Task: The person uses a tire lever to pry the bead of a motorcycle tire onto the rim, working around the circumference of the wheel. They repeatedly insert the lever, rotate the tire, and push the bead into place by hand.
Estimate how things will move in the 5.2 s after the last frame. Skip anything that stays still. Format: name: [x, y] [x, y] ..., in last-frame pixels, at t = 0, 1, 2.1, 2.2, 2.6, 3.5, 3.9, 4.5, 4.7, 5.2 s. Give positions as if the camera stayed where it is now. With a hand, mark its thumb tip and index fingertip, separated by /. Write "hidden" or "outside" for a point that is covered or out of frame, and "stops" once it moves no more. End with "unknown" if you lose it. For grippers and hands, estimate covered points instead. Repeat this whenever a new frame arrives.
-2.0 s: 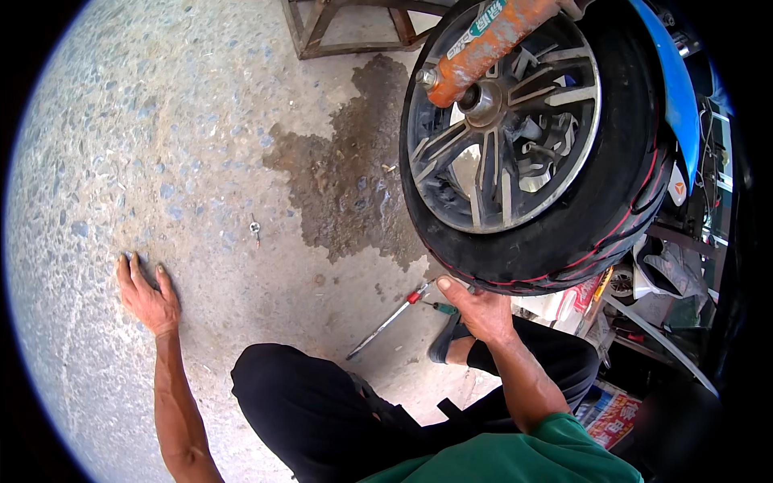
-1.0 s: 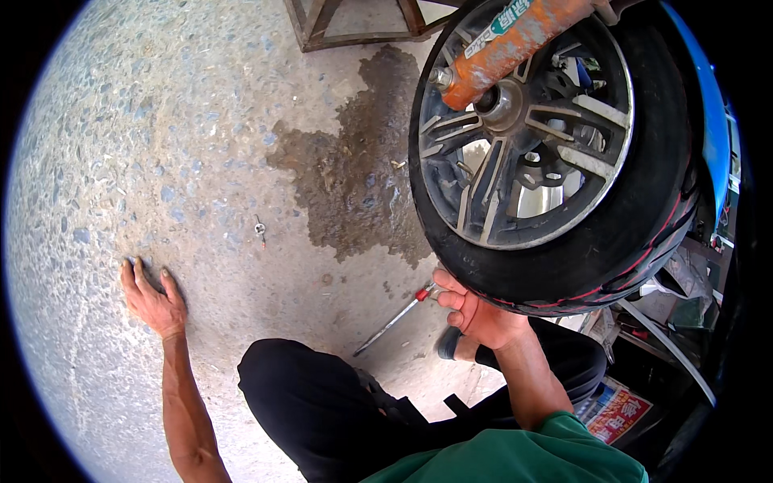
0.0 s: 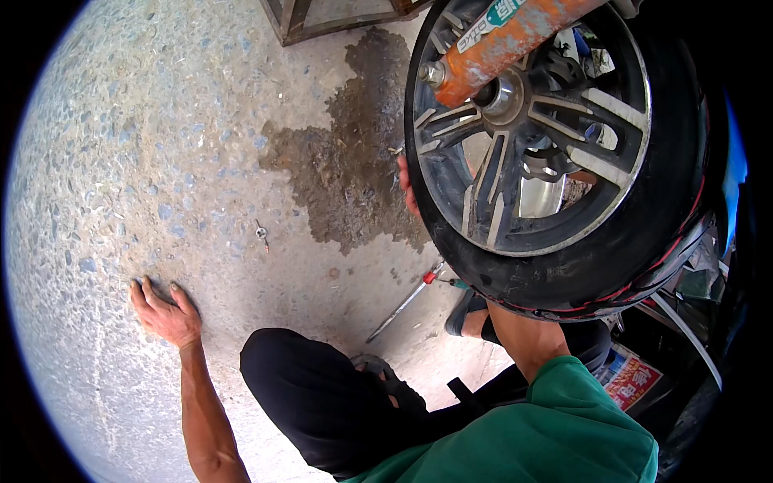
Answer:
motorcycle wheel with black tire: [553, 157] [557, 138] [562, 160] [562, 161] [561, 166] [562, 164] [562, 163] [558, 156] stops
right hand: [432, 153]/[398, 159] [434, 123]/[404, 119] [437, 96]/[403, 92] [438, 94]/[403, 95] [443, 85]/[400, 83] [465, 132]/[400, 154] [474, 119]/[414, 120] [471, 152]/[407, 187] [470, 143]/[404, 169] [470, 130]/[401, 149]

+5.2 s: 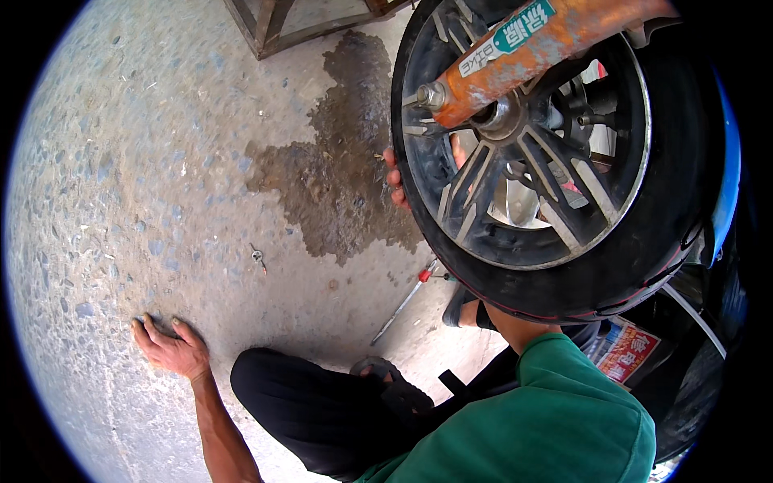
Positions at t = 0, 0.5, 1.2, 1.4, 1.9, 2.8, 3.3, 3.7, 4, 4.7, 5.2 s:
motorcycle wheel with black tire: [550, 155] [545, 148] [384, 143] [462, 191] [543, 199] [586, 199] [582, 180] [574, 173] [570, 172] [569, 172] [579, 176]
metal tire lever with red band: [405, 302] [405, 302] [405, 302] [405, 302] [405, 302] [396, 309] [506, 302] [511, 342] [499, 340] [679, 332] [631, 380]
left hand: [173, 319]/[142, 315] [169, 314]/[140, 310] [321, 305]/[246, 272] [482, 244]/[418, 279] [501, 248]/[469, 256] [533, 239]/[512, 208] [519, 244]/[508, 232] [513, 241]/[499, 230] [512, 241]/[496, 233] [508, 242]/[489, 231] [516, 242]/[492, 225]
right hand: [456, 134]/[388, 158] [430, 141]/[392, 160] [436, 200]/[391, 224] [452, 235]/[408, 261] [415, 267]/[381, 278] [405, 294]/[401, 285] [490, 296]/[478, 302] [494, 334]/[477, 338] [481, 328]/[467, 326] [649, 206]/[620, 156] [598, 273]/[584, 230]

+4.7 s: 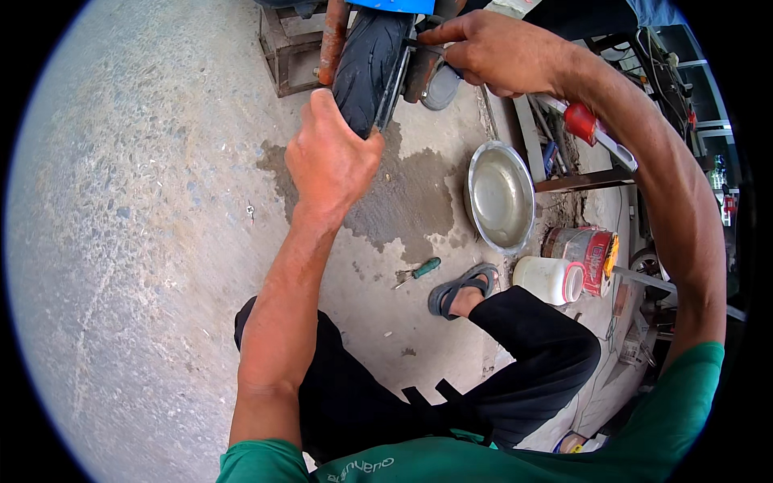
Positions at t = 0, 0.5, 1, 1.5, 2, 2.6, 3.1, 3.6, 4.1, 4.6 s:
motorcycle wheel with black tire: [371, 70] [379, 70] [373, 75] [368, 143] [356, 114] [376, 76] [378, 75] [371, 80] stops
metal tire lever with red band: [531, 94] [521, 190] [488, 247] [353, 341] stops
green-handled screwdriver: [422, 269] [422, 269] [422, 269] [431, 266] [422, 295] [464, 74] [410, 204] [396, 197] [388, 189] [369, 197]
left hand: [370, 132]/[332, 106] [374, 131]/[338, 107] [371, 123]/[330, 100] [363, 145]/[328, 119] [369, 133]/[328, 108] [372, 137]/[336, 114] [371, 138]/[336, 115] [373, 144]/[332, 126] [375, 147]/[332, 137] [375, 143]/[329, 139]
right hand: [459, 66]/[430, 59] [447, 131]/[417, 106] [476, 250]/[454, 236] [412, 290]/[408, 278] [419, 294]/[424, 283] [471, 85]/[444, 57] [394, 167]/[385, 179] [382, 143]/[377, 144] [382, 137]/[371, 148] [374, 142]/[364, 149]

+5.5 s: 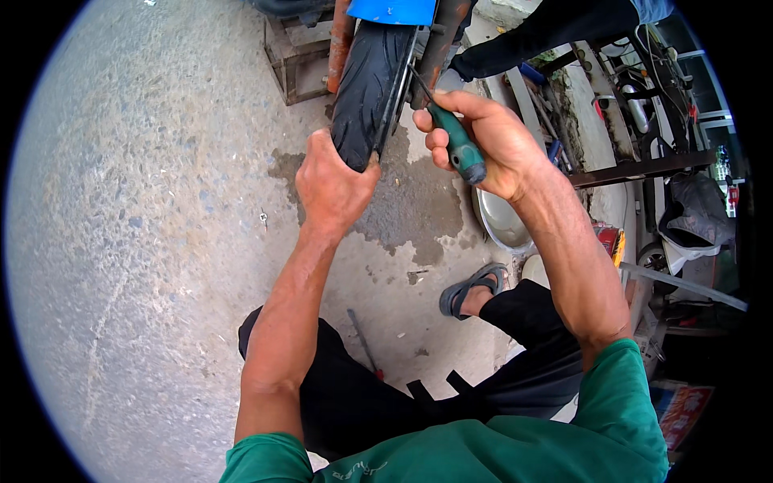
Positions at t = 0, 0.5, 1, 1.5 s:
green-handled screwdriver: [452, 135] [503, 169] [445, 269] [459, 154]
right hand: [439, 92]/[430, 102] [508, 149]/[474, 131] [444, 282]/[435, 260] [466, 163]/[465, 130]

